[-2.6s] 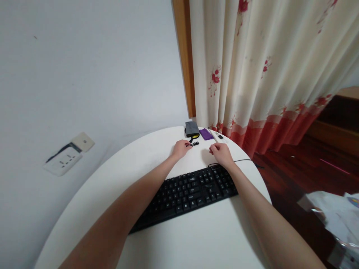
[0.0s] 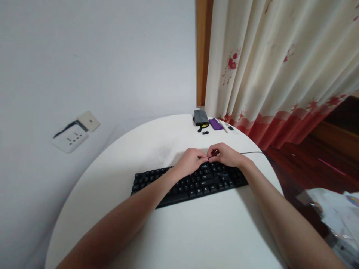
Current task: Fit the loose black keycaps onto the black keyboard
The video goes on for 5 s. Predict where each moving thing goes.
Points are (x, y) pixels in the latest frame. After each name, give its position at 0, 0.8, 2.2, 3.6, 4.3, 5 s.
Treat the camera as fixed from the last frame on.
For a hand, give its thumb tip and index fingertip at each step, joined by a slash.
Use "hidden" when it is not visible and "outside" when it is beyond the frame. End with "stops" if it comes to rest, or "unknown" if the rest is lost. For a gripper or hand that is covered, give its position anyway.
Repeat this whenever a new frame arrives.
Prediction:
black keycap: (204, 133) (204, 133) (204, 133) (211, 136) hidden hidden
black keycap: (207, 132) (207, 132) (207, 132) (220, 137) hidden hidden
left hand: (208, 160)/(210, 161) (207, 161)/(205, 162) (207, 160)/(207, 160) (212, 137)/(212, 136) (217, 157)/(215, 152) (219, 160)/(217, 157)
right hand: (209, 161)/(209, 159) (210, 161)/(209, 160) (209, 159)/(209, 158) (223, 137)/(222, 137) (218, 155)/(217, 153) (220, 153)/(220, 153)

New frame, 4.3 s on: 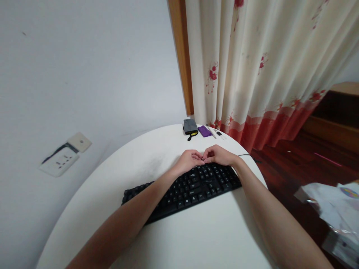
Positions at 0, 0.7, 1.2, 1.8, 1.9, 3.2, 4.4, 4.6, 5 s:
left hand: (205, 164)/(203, 160) (207, 167)/(206, 165) (205, 165)/(206, 166) (206, 167)/(206, 166) (206, 167)/(206, 166) (203, 161)/(204, 165) (148, 168)/(151, 164) (123, 197)/(125, 184) (123, 239)/(120, 202)
right hand: (204, 163)/(205, 161) (207, 161)/(207, 160) (207, 161)/(207, 160) (208, 164)/(207, 164) (208, 165)/(207, 164) (206, 159)/(208, 162) (208, 153)/(209, 158) (209, 151)/(208, 154) (199, 176)/(203, 165)

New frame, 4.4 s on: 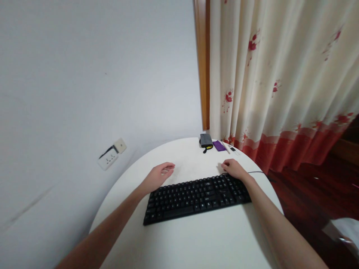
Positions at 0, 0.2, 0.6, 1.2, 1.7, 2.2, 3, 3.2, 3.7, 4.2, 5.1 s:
black keyboard: (196, 197) (196, 197) (201, 196) (231, 176) (234, 173) (234, 176) (233, 175) (231, 175) (199, 181) (157, 196) (142, 192)
purple cloth: (219, 146) (219, 146) (219, 146) (219, 146) (219, 146) (219, 146) (219, 146) (219, 146) (219, 146) (219, 146) (187, 156)
left hand: (174, 170)/(176, 168) (153, 191)/(153, 182) (148, 228)/(149, 196) (194, 195)/(187, 171) (186, 187)/(182, 173) (180, 236)/(180, 209) (178, 208)/(183, 195) (197, 192)/(197, 175) (174, 197)/(171, 183) (129, 209)/(126, 195) (126, 216)/(123, 200)
right hand: (222, 165)/(223, 170) (223, 163)/(222, 166) (214, 184)/(218, 175) (251, 176)/(252, 167) (241, 173)/(244, 162) (188, 231)/(185, 211) (242, 169)/(243, 162) (265, 162)/(268, 160) (240, 177)/(241, 173) (198, 205)/(199, 192) (202, 141)/(207, 139)

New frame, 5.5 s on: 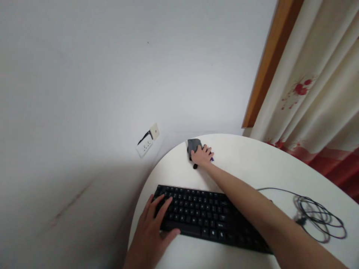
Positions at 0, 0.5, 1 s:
gray case with yellow trim: (195, 148) (182, 152) (184, 156)
purple cloth: (211, 158) (194, 159) (194, 159)
left hand: (171, 224)/(171, 200) (174, 218)/(169, 194) (170, 191)/(166, 170)
right hand: (194, 151)/(200, 147) (163, 173)/(168, 159) (250, 236)/(239, 210)

